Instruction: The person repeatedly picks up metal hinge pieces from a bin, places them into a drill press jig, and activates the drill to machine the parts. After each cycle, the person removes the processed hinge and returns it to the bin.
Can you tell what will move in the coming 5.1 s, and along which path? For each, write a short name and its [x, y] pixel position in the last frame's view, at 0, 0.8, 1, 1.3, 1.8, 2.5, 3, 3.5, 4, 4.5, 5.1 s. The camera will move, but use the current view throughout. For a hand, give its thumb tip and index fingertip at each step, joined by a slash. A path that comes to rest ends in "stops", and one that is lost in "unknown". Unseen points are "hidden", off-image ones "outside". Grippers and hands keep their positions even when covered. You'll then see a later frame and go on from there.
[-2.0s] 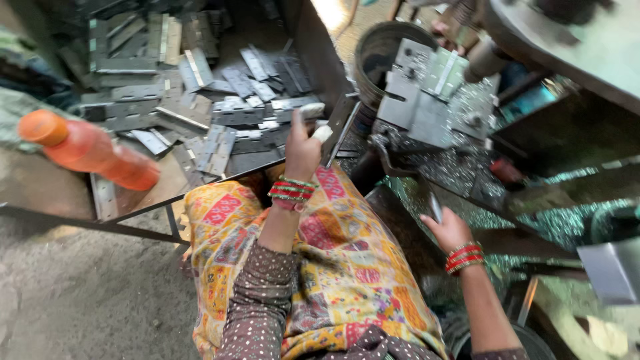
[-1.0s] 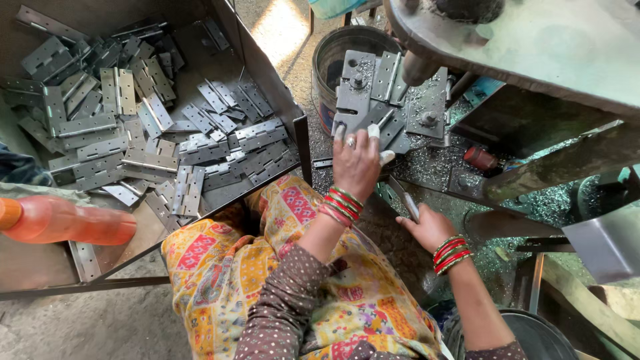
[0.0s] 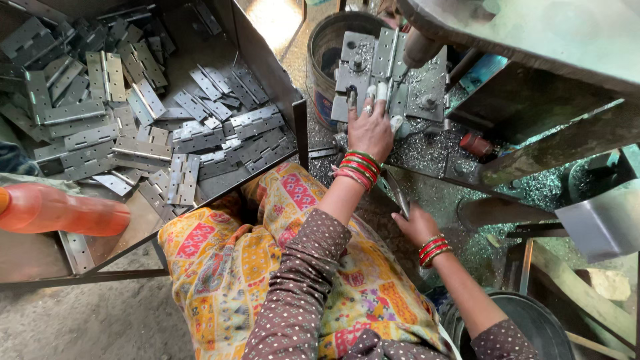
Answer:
steel hinge: [391, 54] [398, 54] [394, 38] hidden hidden hidden hidden hidden hidden hidden hidden
steel hinge: [388, 101] [390, 105] [389, 82] [388, 88] [391, 77] [388, 96] [396, 105] [375, 103] [387, 100] [389, 90] [391, 81]
left hand: [388, 126]/[380, 118] [394, 134]/[387, 122] [385, 121]/[382, 122] [385, 119]/[382, 115] [382, 114]/[381, 110] [383, 144]/[382, 143] [410, 124]/[405, 121] [384, 126]/[358, 104] [383, 134]/[378, 122] [386, 116]/[382, 106] [386, 114]/[384, 112]
right hand: [392, 217]/[407, 217] [403, 212]/[423, 209] [394, 214]/[408, 210] [399, 212]/[418, 209] [398, 212]/[416, 212] [399, 210]/[419, 211] [398, 209]/[417, 213] [398, 208]/[417, 212] [393, 215]/[406, 214] [393, 217]/[408, 208] [393, 220]/[407, 214]

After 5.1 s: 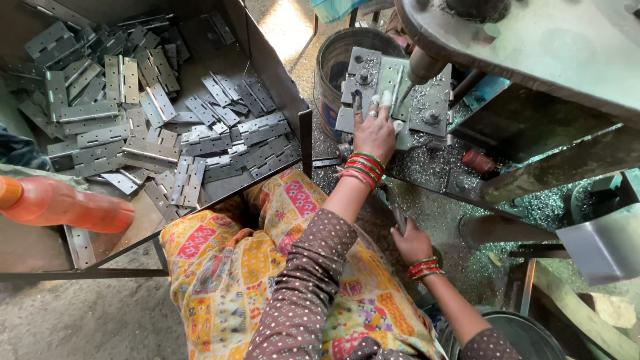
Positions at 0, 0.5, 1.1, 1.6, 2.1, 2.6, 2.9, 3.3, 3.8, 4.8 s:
metal drill press lever: [392, 203] [394, 205] [405, 179] [406, 180] [406, 181] [406, 182] [406, 189] [406, 193] [401, 203] [398, 203]
steel hinge: [396, 90] [398, 77] [406, 77] [406, 77] [406, 77] [406, 77] [406, 77] [406, 77] [405, 69] hidden
steel hinge: [188, 182] [188, 182] [188, 182] [204, 176] [218, 183] [329, 149] [379, 111] [399, 124] [399, 116] [401, 88]
left hand: [391, 122]/[388, 120] [390, 118]/[388, 115] [248, 170]/[241, 158] [217, 173]/[213, 172] [238, 174]/[237, 173] [333, 159]/[337, 138] [389, 129]/[373, 107] [395, 154]/[391, 137] [396, 146]/[391, 136] [393, 127]/[391, 117]
right hand: [392, 227]/[407, 222] [393, 226]/[406, 221] [419, 216]/[436, 222] unknown

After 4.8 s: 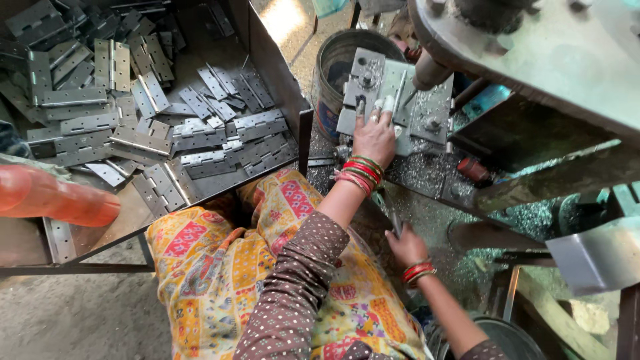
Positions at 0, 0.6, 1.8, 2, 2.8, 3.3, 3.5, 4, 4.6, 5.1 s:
metal drill press lever: [389, 208] [393, 206] [394, 196] [398, 197] [396, 195] [395, 195] [387, 209] [397, 204] [404, 193] [399, 199]
steel hinge: [398, 95] [397, 84] [374, 122] [395, 135] [395, 102] [398, 93] [395, 94] [401, 85] [407, 78] [407, 71]
left hand: [388, 133]/[386, 122] [386, 117]/[386, 117] [382, 144]/[358, 119] [399, 160]/[381, 136] [392, 129]/[388, 122] [391, 131]/[388, 120] [388, 131]/[386, 121] [394, 123]/[394, 121] [399, 124]/[398, 116] [395, 116]/[392, 111]
right hand: [385, 231]/[402, 231] [391, 228]/[407, 231] [394, 222]/[413, 224] [394, 222]/[413, 225] [393, 224]/[411, 225] [394, 225]/[412, 226] [385, 230]/[400, 230] [394, 229]/[411, 235] [400, 221]/[421, 220] [396, 223]/[411, 223]

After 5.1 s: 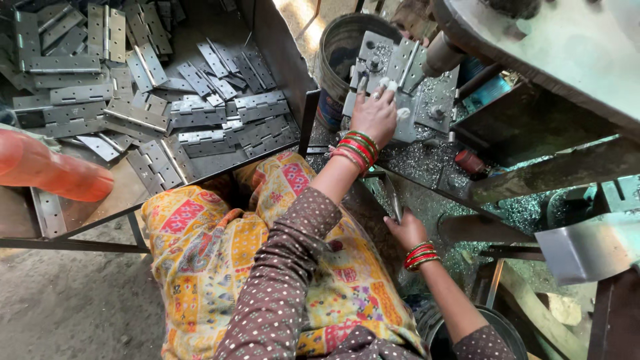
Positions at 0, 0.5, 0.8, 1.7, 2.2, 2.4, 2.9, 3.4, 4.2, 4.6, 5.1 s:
metal drill press lever: [391, 194] [396, 189] [384, 198] [393, 170] [389, 168] [389, 170] [393, 166] [393, 174] [388, 189] [386, 190] [381, 199]
steel hinge: [161, 166] [161, 166] [161, 166] [143, 168] [136, 166] [133, 165] [117, 148] [123, 126] [399, 111] [398, 105] [397, 112]
left hand: [393, 109]/[390, 104] [393, 103]/[391, 103] [392, 104]/[391, 104] [160, 149]/[155, 140] [150, 152]/[148, 139] [149, 150]/[148, 142] [145, 141]/[148, 134] [154, 133]/[162, 123] [382, 141]/[380, 129] [381, 139]/[379, 133] [378, 143]/[376, 134]
right hand: [386, 218]/[401, 219] [392, 213]/[412, 213] [384, 218]/[396, 220] [406, 208]/[421, 216] [400, 207]/[415, 214] [401, 209]/[415, 216] [401, 204]/[414, 211] [393, 206]/[407, 212] [384, 213]/[400, 216] [382, 215]/[398, 221] [376, 222]/[388, 221]

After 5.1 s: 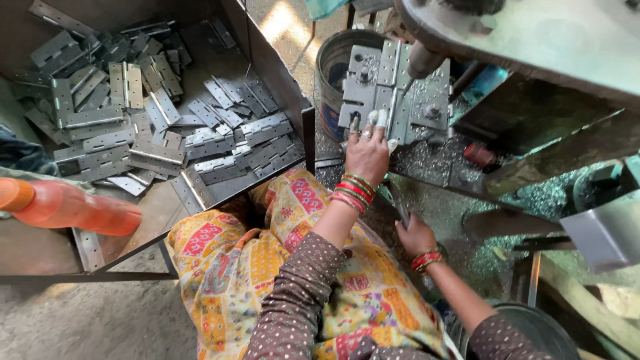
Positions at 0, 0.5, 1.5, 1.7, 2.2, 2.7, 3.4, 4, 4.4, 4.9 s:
metal drill press lever: [396, 199] [396, 193] [394, 200] [397, 191] [397, 193] [398, 194] [405, 187] [402, 188] stops
steel hinge: [391, 112] [386, 109] [387, 101] [388, 100] [388, 97] [394, 84] [392, 101] [401, 108] [381, 119] [389, 114]
left hand: [381, 144]/[379, 135] [382, 139]/[379, 131] [380, 129]/[378, 124] [383, 132]/[379, 128] [381, 132]/[379, 127] [384, 118]/[382, 118] [393, 138]/[389, 140] [421, 127]/[415, 124] [377, 134]/[369, 117] [386, 127]/[381, 120]
right hand: [394, 222]/[407, 220] [396, 217]/[416, 218] [390, 219]/[404, 218] [398, 214]/[414, 216] [398, 217]/[413, 216] [397, 217]/[415, 219] [408, 215]/[426, 221] [404, 214]/[422, 220] [399, 217]/[417, 219] [399, 214]/[418, 218]

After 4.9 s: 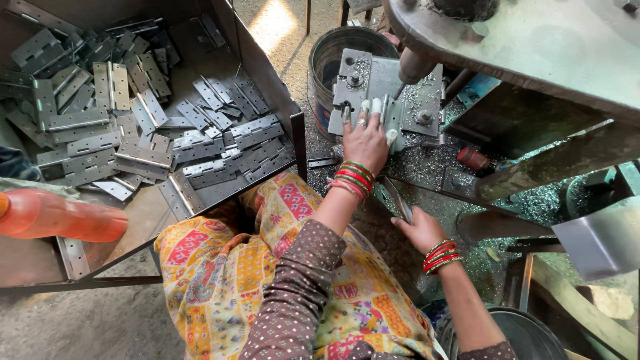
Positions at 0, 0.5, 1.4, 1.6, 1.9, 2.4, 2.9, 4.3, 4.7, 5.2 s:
metal drill press lever: [395, 196] [390, 203] [390, 207] [396, 198] [385, 208] [387, 205] [395, 164] [403, 169] [403, 168] [397, 178]
steel hinge: [385, 120] [382, 116] [383, 104] [384, 100] [385, 94] [389, 78] [388, 71] stops
steel hinge: [181, 196] [181, 196] [181, 196] [181, 196] [181, 196] [181, 196] [181, 196] [220, 170] [224, 171] [212, 181]
left hand: [382, 133]/[377, 125] [383, 134]/[378, 123] [379, 140]/[374, 130] [381, 131]/[378, 125] [381, 133]/[379, 129] [385, 126]/[383, 122] [299, 179]/[286, 163] [213, 183]/[204, 178] [227, 184]/[209, 186] [208, 197]/[199, 194]
right hand: [394, 220]/[414, 224] [389, 225]/[404, 225] [387, 230]/[400, 230] [395, 224]/[412, 226] [385, 231]/[398, 229] [389, 227]/[401, 224] [411, 198]/[433, 205] [416, 203]/[436, 209] [409, 200]/[429, 207] [402, 208]/[420, 212]

